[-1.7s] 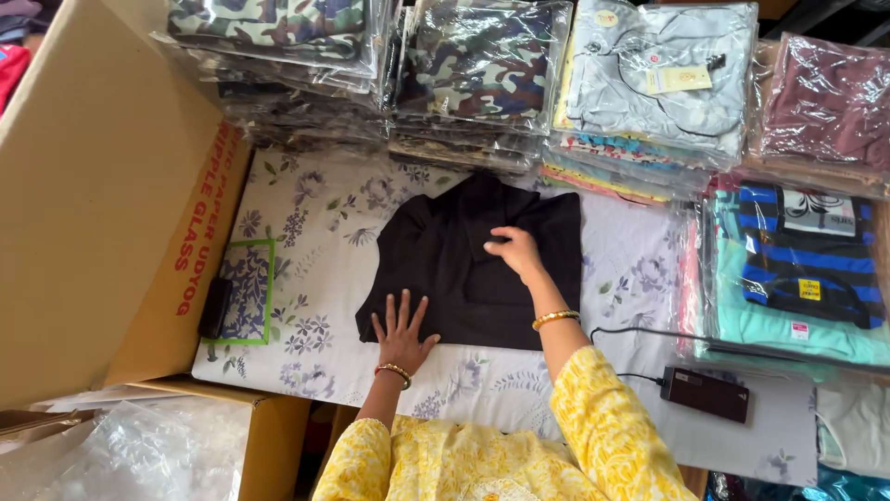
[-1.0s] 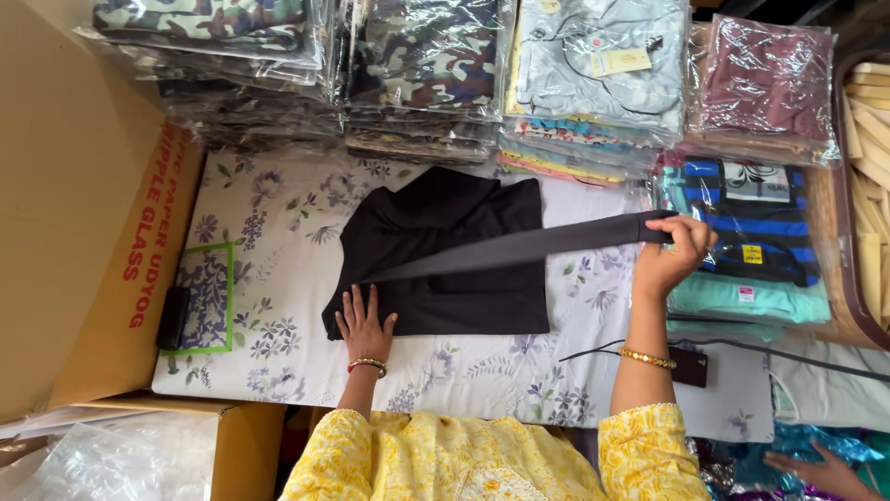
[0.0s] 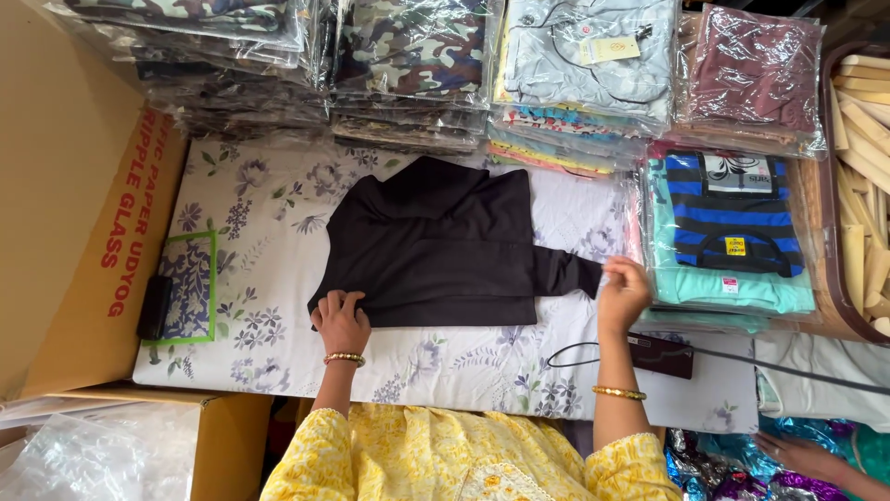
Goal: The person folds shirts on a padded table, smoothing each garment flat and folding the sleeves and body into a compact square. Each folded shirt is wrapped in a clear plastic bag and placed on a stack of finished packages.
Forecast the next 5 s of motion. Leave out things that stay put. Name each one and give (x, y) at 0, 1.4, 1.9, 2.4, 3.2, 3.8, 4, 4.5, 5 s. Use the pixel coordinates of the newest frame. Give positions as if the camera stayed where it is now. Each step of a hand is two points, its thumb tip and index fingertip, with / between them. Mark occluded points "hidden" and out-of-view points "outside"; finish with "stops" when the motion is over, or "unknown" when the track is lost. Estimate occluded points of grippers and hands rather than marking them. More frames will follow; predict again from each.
black long-sleeved shirt: (428, 250) (426, 251) (424, 252) (426, 251) (424, 251) (426, 270) (429, 271) (436, 274) (439, 267)
left hand: (360, 311)/(363, 298) (396, 303)/(396, 301) (374, 294)/(375, 292) (478, 296)/(478, 283) (341, 308)/(300, 282) (358, 319)/(357, 283) (413, 334)/(419, 303) (373, 193)/(370, 187) (366, 182)/(358, 175)
right hand: (612, 268)/(608, 266) (506, 292)/(498, 280) (525, 289)/(523, 280) (526, 303)/(525, 287) (510, 296)/(528, 288) (497, 311)/(516, 285) (467, 321)/(476, 288) (510, 226)/(514, 205) (528, 209)/(530, 207)

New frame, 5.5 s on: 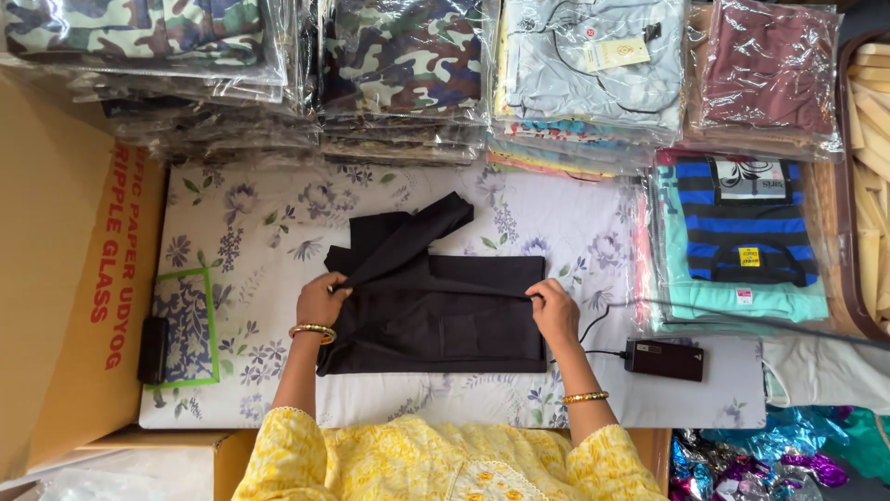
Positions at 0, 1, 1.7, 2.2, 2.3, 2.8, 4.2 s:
black long-sleeved shirt: (434, 306) (424, 313) (429, 314) (425, 316) (427, 318) stops
left hand: (350, 287)/(345, 278) (441, 326)/(444, 314) (324, 287)/(329, 257) (324, 276)/(327, 254) (335, 281)/(345, 255) (368, 318)/(380, 289) (349, 298)/(359, 291)
right hand: (536, 297)/(530, 293) (496, 287)/(498, 272) (400, 265)/(401, 238) (591, 300)/(629, 283) (601, 307)/(643, 289) (651, 322)/(705, 299) outside/(589, 483)

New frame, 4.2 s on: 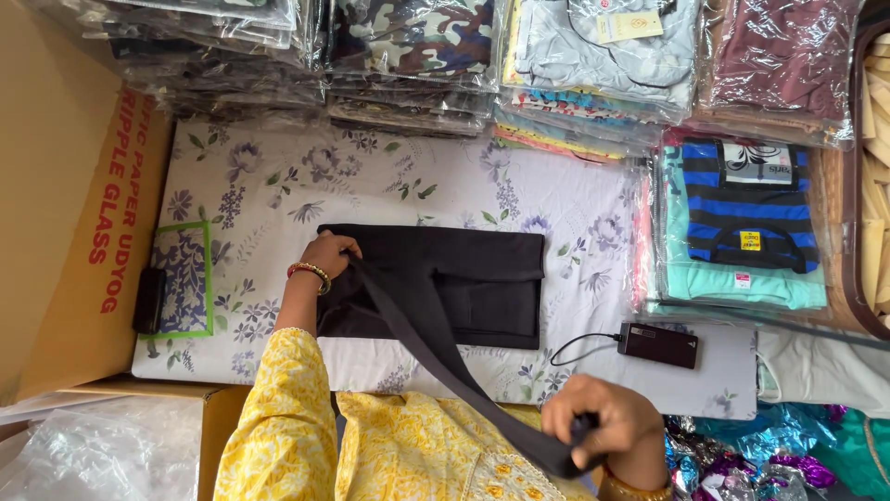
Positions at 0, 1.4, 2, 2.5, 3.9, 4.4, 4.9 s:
black long-sleeved shirt: (431, 284) (433, 285) (434, 285) (434, 286) (367, 289) (359, 273) (362, 280)
left hand: (349, 259)/(359, 253) (445, 300)/(445, 295) (459, 286)/(459, 281) (436, 280)/(424, 249) (328, 272)/(376, 257) (310, 285)/(307, 261) (339, 319)/(296, 300)
right hand: (580, 458)/(581, 437) (623, 251)/(648, 235) (555, 249)/(571, 232) (532, 276)/(546, 259) (365, 312)/(358, 264) (314, 303)/(309, 262) (320, 241)/(303, 201)

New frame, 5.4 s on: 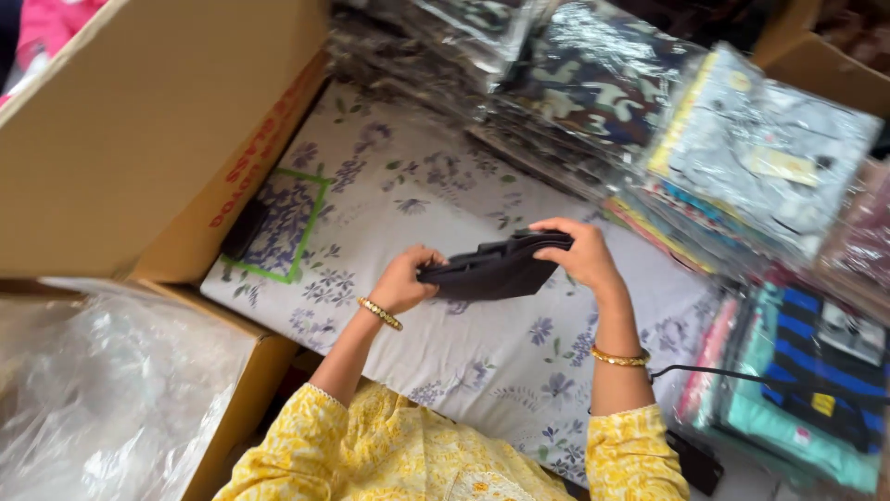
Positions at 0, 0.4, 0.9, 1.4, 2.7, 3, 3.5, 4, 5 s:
black long-sleeved shirt: (494, 270) (523, 286) (516, 293) stops
left hand: (435, 291)/(442, 268) (456, 324)/(497, 299) (480, 341)/(490, 337) (510, 337)/(511, 330) (464, 329)/(487, 315) (463, 326)/(477, 317) (500, 330)/(502, 326) (502, 333)/(507, 330) (486, 340)/(496, 335)
right hand: (535, 258)/(532, 232) (569, 353)/(556, 340) (525, 358)/(515, 345) (518, 344)/(524, 339) (546, 355)/(544, 343) (547, 354)/(544, 341) (513, 341)/(519, 334) (519, 366)/(515, 347) (507, 367)/(506, 354)

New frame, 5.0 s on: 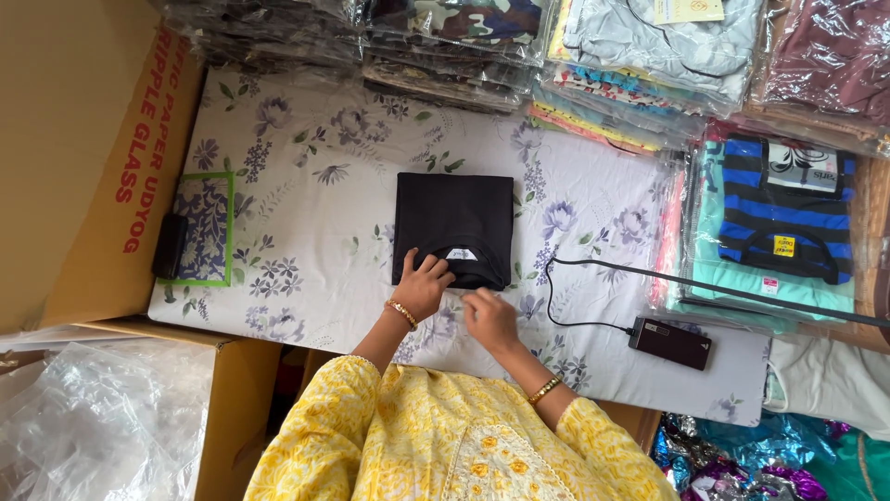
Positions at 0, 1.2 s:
left hand: (441, 286)/(449, 279) (473, 280)/(484, 245)
right hand: (468, 306)/(464, 294) (498, 233)/(505, 221)

